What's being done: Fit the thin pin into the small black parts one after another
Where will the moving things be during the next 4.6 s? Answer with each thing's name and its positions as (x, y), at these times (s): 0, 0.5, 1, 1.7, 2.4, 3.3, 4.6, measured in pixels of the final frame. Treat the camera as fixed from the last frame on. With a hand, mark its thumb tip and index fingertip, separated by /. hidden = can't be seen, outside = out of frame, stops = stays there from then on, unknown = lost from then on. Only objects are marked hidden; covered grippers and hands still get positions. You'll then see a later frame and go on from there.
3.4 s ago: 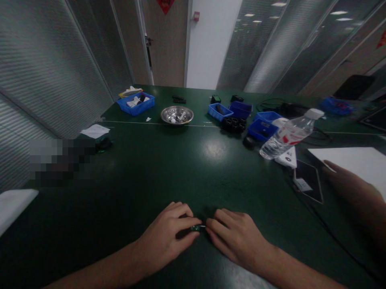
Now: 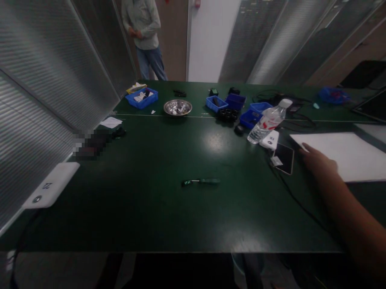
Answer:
thin metal pin tool with dark handle: (207, 181) (203, 180) (197, 167) (197, 171) (196, 172) (198, 176) (194, 180)
small black part: (186, 183) (186, 183) (185, 164) (183, 170) (183, 170) (179, 175) (179, 180)
right hand: (284, 176)/(274, 163) (205, 186)/(201, 178) (195, 166)/(193, 162) (197, 170)/(194, 168) (197, 174)/(192, 171) (198, 183)/(192, 178) (193, 185)/(193, 185)

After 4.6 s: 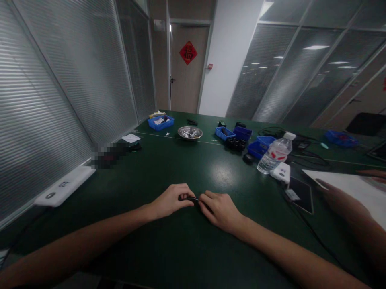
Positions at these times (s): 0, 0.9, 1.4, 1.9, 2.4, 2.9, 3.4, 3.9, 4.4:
thin metal pin tool with dark handle: (201, 202) (209, 198) stops
small black part: (188, 197) (195, 196) (195, 196) (195, 196) (195, 196) (195, 197) (193, 195) (193, 190) (156, 153)
left hand: (195, 206)/(197, 202) (187, 196)/(195, 188) (181, 192)/(191, 184) (187, 192)/(195, 186) (187, 193)/(188, 193) (194, 198)/(196, 194) (194, 198)/(197, 194) (191, 192)/(194, 188) (156, 156)/(156, 151)
right hand: (202, 205)/(202, 206) (205, 197)/(203, 198) stops

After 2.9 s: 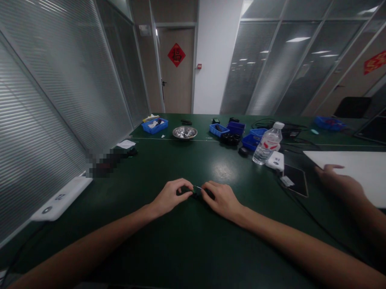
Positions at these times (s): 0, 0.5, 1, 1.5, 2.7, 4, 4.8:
small black part: (194, 193) (192, 192) (191, 187) (151, 156) (129, 154) hidden hidden
left hand: (192, 194)/(194, 191) (192, 195)/(195, 191) (189, 190)/(191, 185) (152, 158)/(152, 154) (131, 154)/(127, 151) (123, 151)/(120, 150) (125, 151)/(123, 149)

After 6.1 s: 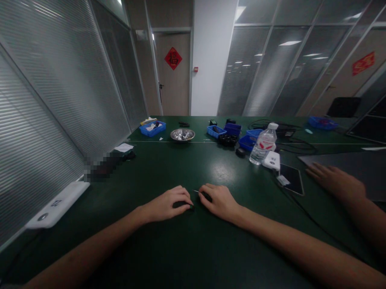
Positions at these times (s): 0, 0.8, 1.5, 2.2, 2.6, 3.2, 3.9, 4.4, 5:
small black part: (189, 206) (185, 196) (181, 192) (181, 192) (180, 192) (181, 193) (181, 194) (183, 193) (188, 197)
left hand: (189, 209)/(195, 208) (187, 201)/(191, 196) (184, 196)/(187, 190) (183, 195)/(188, 190) (183, 195)/(188, 191) (184, 197)/(188, 192) (184, 197)/(190, 193) (184, 197)/(193, 190) (187, 203)/(195, 194)
right hand: (201, 195)/(200, 196) (200, 199)/(199, 194) (199, 200)/(199, 194) (199, 200)/(198, 195) (198, 198)/(196, 194) (200, 200)/(198, 194) (200, 200)/(197, 195) (199, 201)/(196, 195) (198, 203)/(195, 197)

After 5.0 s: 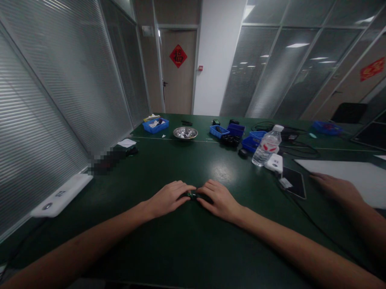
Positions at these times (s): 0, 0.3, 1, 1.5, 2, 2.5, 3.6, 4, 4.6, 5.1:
thin metal pin tool with dark handle: (203, 196) (203, 197) (202, 196) (202, 197) (202, 197) (202, 197) (205, 196) (205, 196) (207, 189) (207, 189)
left hand: (189, 200)/(197, 191) (189, 199)/(197, 191) (188, 197)/(196, 190) (188, 198)/(195, 190) (188, 197)/(194, 190) (187, 195)/(192, 191) (187, 196)/(189, 192) (187, 196)/(189, 192) (189, 200)/(196, 197) (189, 194)/(197, 190)
right hand: (200, 201)/(197, 195) (200, 200)/(197, 195) (200, 201)/(197, 195) (200, 201)/(197, 195) (200, 202)/(196, 195) (200, 202)/(197, 195) (203, 198)/(200, 194) (203, 198)/(200, 194) (204, 190)/(203, 186) (204, 190)/(203, 186)

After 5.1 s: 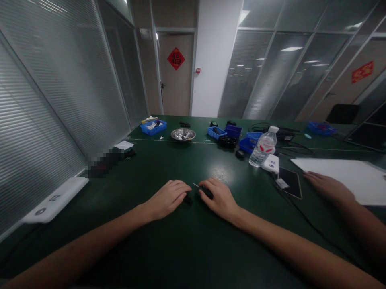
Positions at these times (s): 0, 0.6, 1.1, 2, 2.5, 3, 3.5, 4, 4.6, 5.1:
small black part: (188, 199) (187, 199) (187, 199) (187, 199) (188, 198) (169, 174) (132, 158) (126, 159) hidden hidden
left hand: (186, 196)/(194, 192) (178, 188)/(184, 186) (180, 185)/(182, 182) (185, 194)/(187, 190) (186, 200)/(189, 196) (167, 175)/(168, 173) (131, 160)/(130, 159) (126, 159)/(124, 158) (130, 161)/(127, 160) (130, 161)/(127, 160)

